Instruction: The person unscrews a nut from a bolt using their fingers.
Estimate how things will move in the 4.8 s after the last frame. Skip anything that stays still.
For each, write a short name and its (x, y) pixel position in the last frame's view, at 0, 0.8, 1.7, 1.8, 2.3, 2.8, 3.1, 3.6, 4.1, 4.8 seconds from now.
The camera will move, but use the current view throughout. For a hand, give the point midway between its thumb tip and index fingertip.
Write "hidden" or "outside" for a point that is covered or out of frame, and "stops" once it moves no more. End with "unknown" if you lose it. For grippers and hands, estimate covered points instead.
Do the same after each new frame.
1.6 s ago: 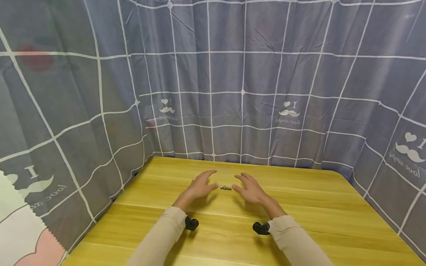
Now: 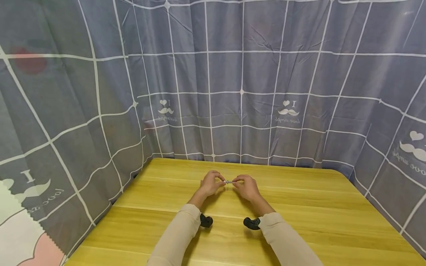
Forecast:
silver metal bolt: (230, 182) (236, 168) (243, 164) (244, 164) (242, 167) (243, 168) (240, 168) (242, 171) stops
small silver hex nut: (228, 182) (234, 168) (241, 164) (242, 164) (243, 167) (242, 168) (241, 167) (241, 170) stops
left hand: (223, 184) (230, 170) (236, 165) (236, 165) (239, 169) (238, 170) (236, 171) stops
right hand: (231, 183) (238, 168) (246, 165) (247, 165) (243, 168) (241, 168) (241, 168) (239, 170) stops

